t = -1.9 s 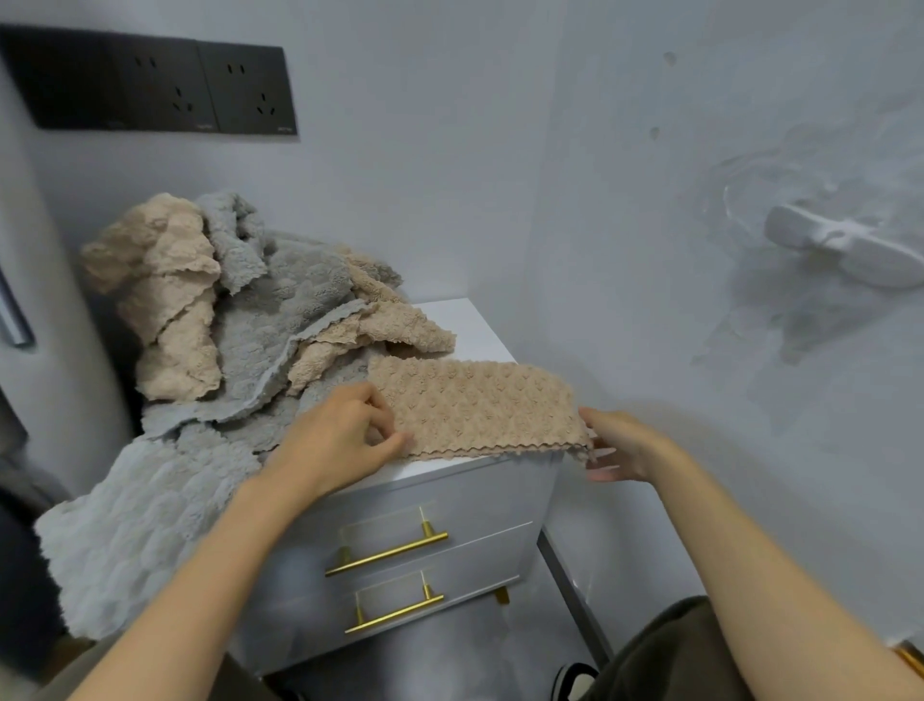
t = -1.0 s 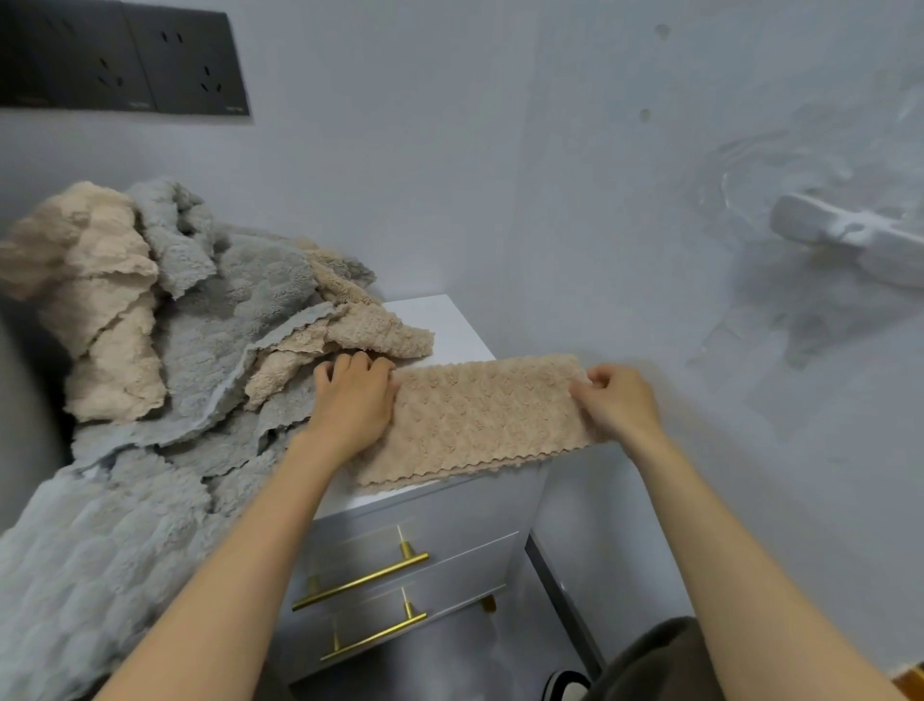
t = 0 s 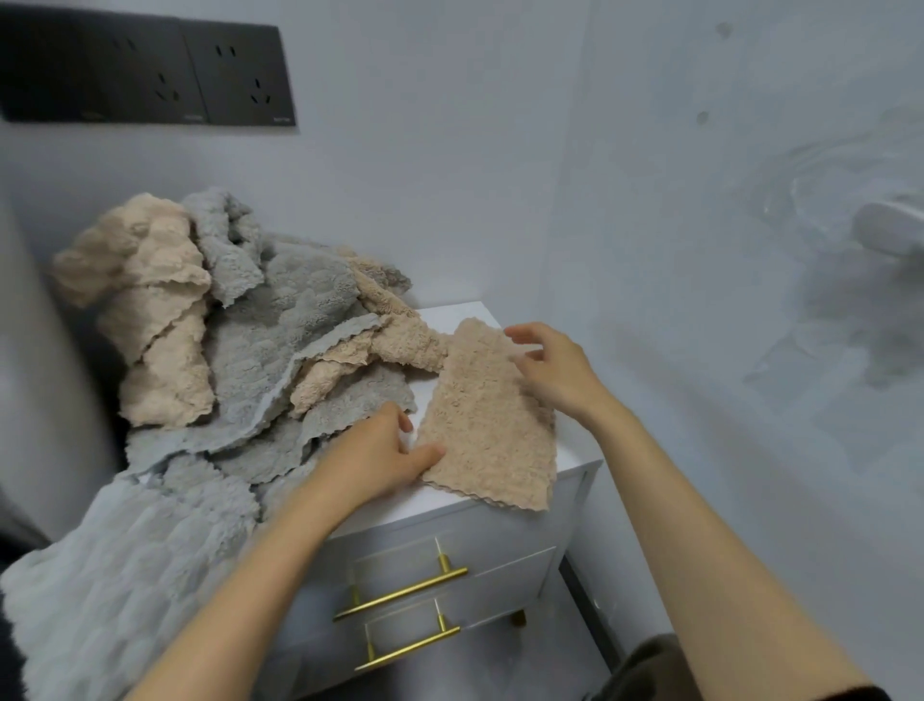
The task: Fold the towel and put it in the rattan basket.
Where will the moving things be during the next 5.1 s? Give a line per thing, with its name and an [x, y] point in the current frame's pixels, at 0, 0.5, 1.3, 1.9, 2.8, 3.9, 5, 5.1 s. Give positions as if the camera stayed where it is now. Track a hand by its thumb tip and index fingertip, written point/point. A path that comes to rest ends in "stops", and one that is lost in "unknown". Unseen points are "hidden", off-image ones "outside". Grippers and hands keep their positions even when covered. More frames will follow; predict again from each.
beige textured towel: [488, 411] [491, 414] [509, 413] [520, 415] [518, 412] [519, 411] [513, 406] [512, 404]
left hand: [447, 443]/[412, 427] [455, 506]/[467, 444] [468, 500]/[478, 467] [462, 446]/[439, 492] [486, 475]/[498, 446] [472, 428]/[458, 432] [475, 458]/[486, 424] [473, 455]/[486, 423]
right hand: [525, 355]/[504, 328] [519, 534]/[506, 457] [581, 466]/[558, 448] [584, 451]/[596, 467] [575, 505]/[547, 459] [572, 440]/[587, 440] [571, 450]/[542, 421] [571, 444]/[547, 418]

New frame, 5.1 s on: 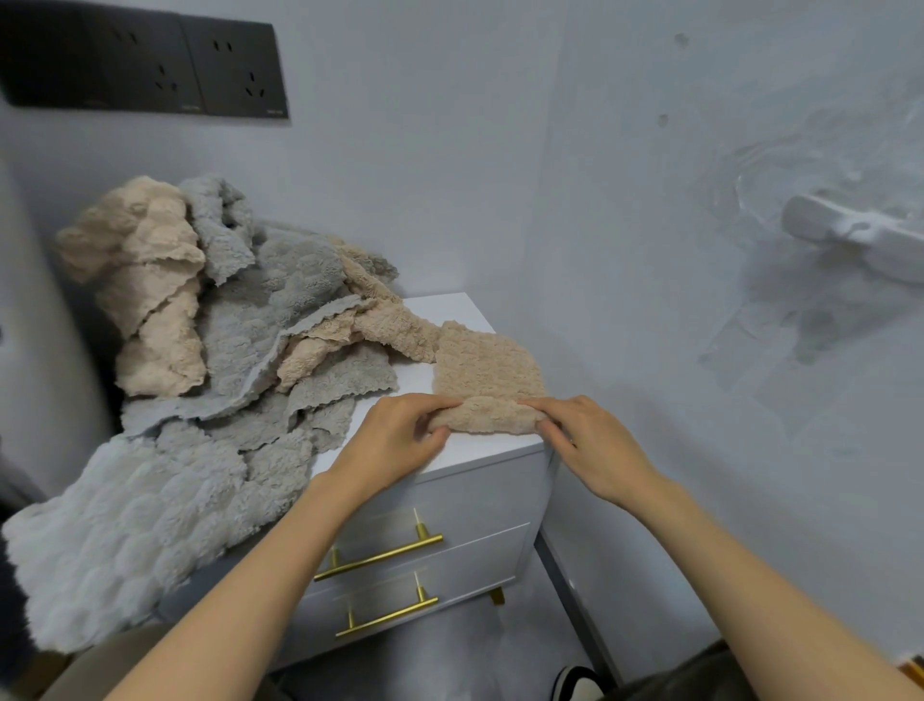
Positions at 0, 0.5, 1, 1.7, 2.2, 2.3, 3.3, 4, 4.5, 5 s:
beige textured towel: [487, 382] [491, 400] [489, 394] [488, 393] [488, 402] [486, 405] [481, 406] [482, 410] [479, 411] [498, 411]
left hand: [449, 427]/[462, 398] [447, 406]/[429, 435] [449, 398]/[429, 394] [459, 406]/[467, 389] [455, 411]/[449, 408] [455, 403]/[431, 425] [463, 418]/[467, 388] [443, 387]/[420, 419] [449, 403]/[426, 413] [459, 379]/[460, 390]
right hand: [540, 418]/[519, 396] [542, 407]/[539, 413] [547, 405]/[524, 388] [539, 430]/[519, 395] [541, 412]/[520, 399] [540, 408]/[520, 399] [522, 430]/[501, 394] [528, 399]/[533, 416] [523, 397]/[535, 412] [543, 396]/[538, 405]

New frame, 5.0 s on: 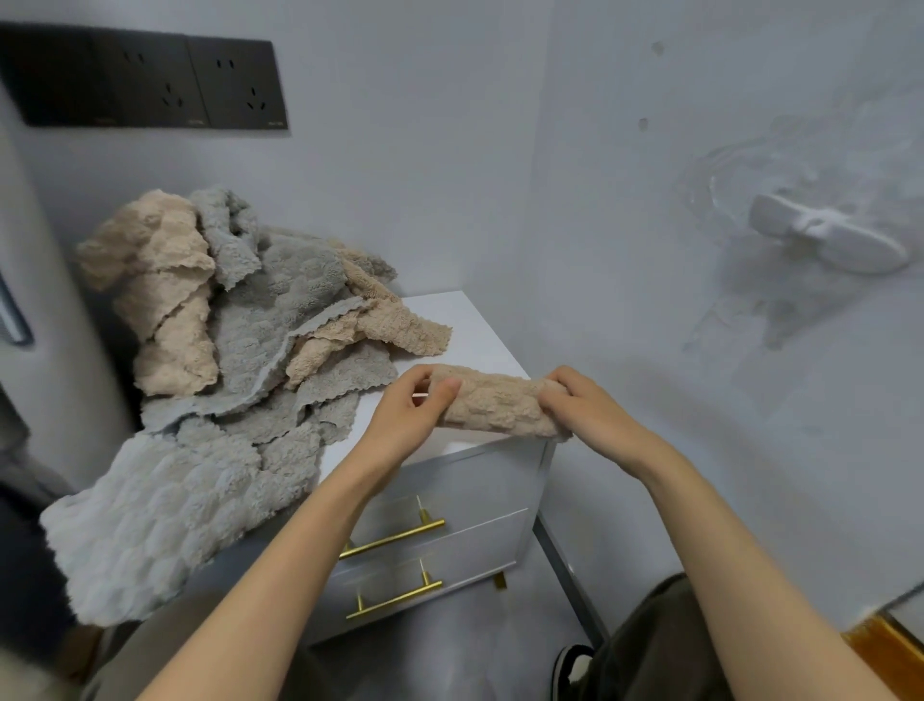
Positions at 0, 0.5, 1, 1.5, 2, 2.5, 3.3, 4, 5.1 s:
beige textured towel: [495, 403] [643, 463] outside outside outside outside outside hidden hidden
beige textured towel: [368, 325] [368, 325] [368, 325] [368, 325] [368, 325] [368, 325] [368, 325] [368, 325] [388, 324]
left hand: [458, 375]/[460, 385] [568, 384]/[572, 385] [877, 587]/[850, 565] outside outside outside outside/[817, 682] [405, 443]/[422, 408] [352, 380]/[356, 318]
right hand: [538, 389]/[534, 398] [668, 439]/[648, 441] [904, 671]/[850, 666] outside outside outside outside [520, 440]/[504, 424] [400, 342]/[411, 326]

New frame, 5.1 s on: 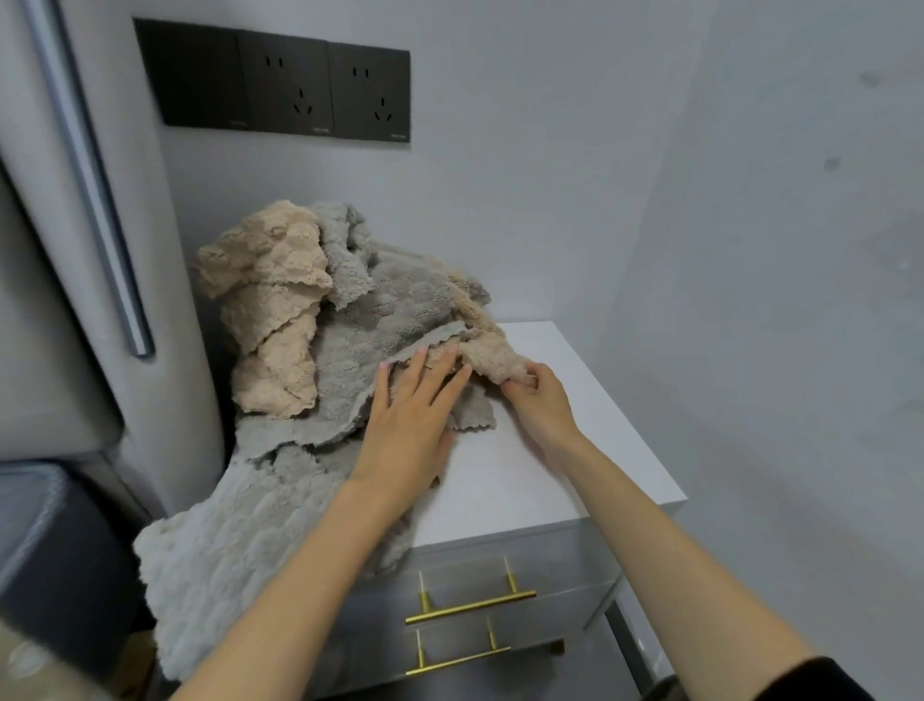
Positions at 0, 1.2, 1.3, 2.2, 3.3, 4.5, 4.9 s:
beige textured towel: [488, 357] [570, 423] [578, 429] [574, 485] [556, 465] [541, 448] [535, 450]
left hand: [451, 418]/[464, 352] [592, 474]/[563, 373] [608, 472]/[582, 382] [562, 503]/[546, 468] [500, 427]/[466, 426] [587, 465]/[581, 424] [584, 467]/[578, 425]
right hand: [499, 378]/[510, 361] [662, 424]/[658, 410] [673, 429]/[671, 415] [705, 557]/[719, 541] [676, 440]/[665, 496] [733, 470]/[727, 463] [712, 520]/[697, 513]

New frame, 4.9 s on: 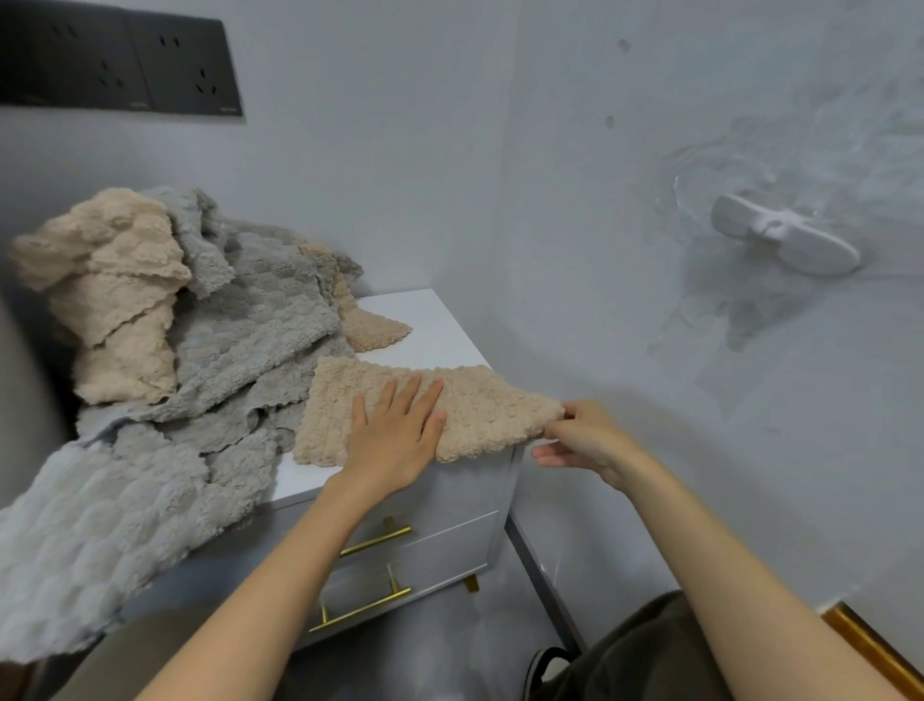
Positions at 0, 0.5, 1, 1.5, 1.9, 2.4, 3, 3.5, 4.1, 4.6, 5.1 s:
beige textured towel: [430, 411] [434, 411] [435, 412] [431, 413] [424, 408] [434, 413] [431, 414] [424, 392] [405, 389] [412, 386] [432, 377]
left hand: [440, 408]/[437, 373] [437, 409]/[433, 373] [442, 416]/[437, 379] [438, 417]/[433, 379] [426, 418]/[420, 381] [393, 408]/[381, 380] [323, 404]/[323, 371] [391, 436]/[385, 415] [370, 475]/[382, 409] [374, 473]/[387, 406] [414, 446]/[416, 410]
right hand: [548, 435]/[534, 431] [582, 416]/[572, 419] [528, 390]/[527, 389] [509, 387]/[499, 390] [506, 370]/[495, 376] [536, 394]/[528, 395] [531, 378]/[545, 360] [492, 310]/[489, 298] [438, 363]/[419, 351] [437, 464]/[423, 448] [489, 417]/[481, 435]

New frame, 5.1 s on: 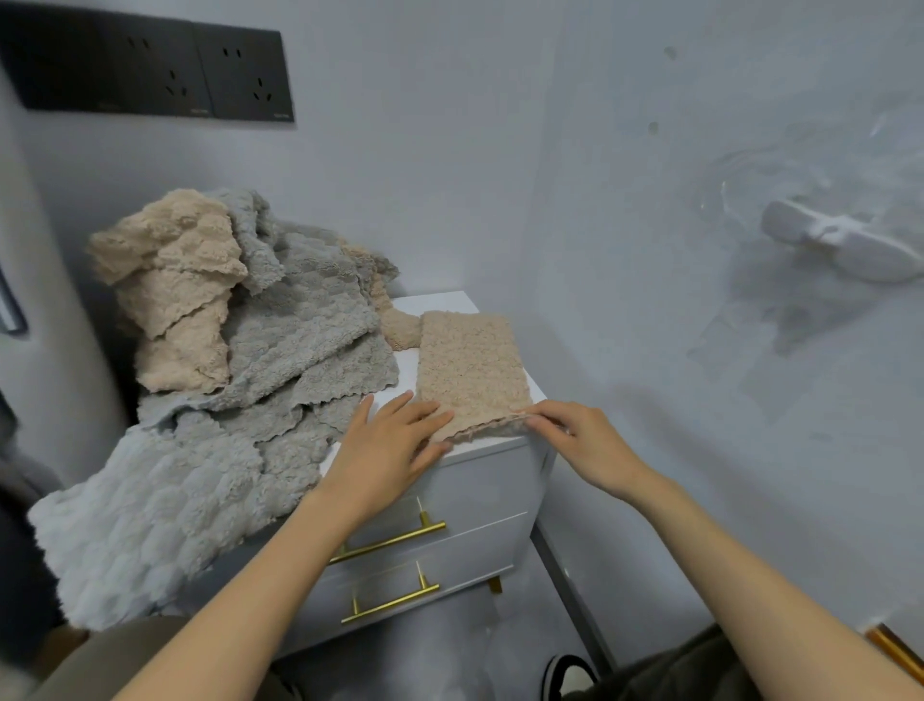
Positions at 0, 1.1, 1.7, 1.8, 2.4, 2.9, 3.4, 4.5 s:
left hand: [456, 442]/[454, 408] [444, 426]/[467, 409] [434, 406]/[453, 390] [433, 397]/[450, 387] [433, 391]/[429, 390] [446, 428]/[458, 415] [428, 411]/[440, 394] [441, 423]/[461, 403]
right hand: [527, 417]/[519, 434] [516, 428]/[499, 415] [532, 404]/[519, 401] [529, 402]/[522, 402] [532, 402]/[533, 394] [506, 440]/[485, 411] [528, 416]/[505, 393] [506, 406]/[488, 398]

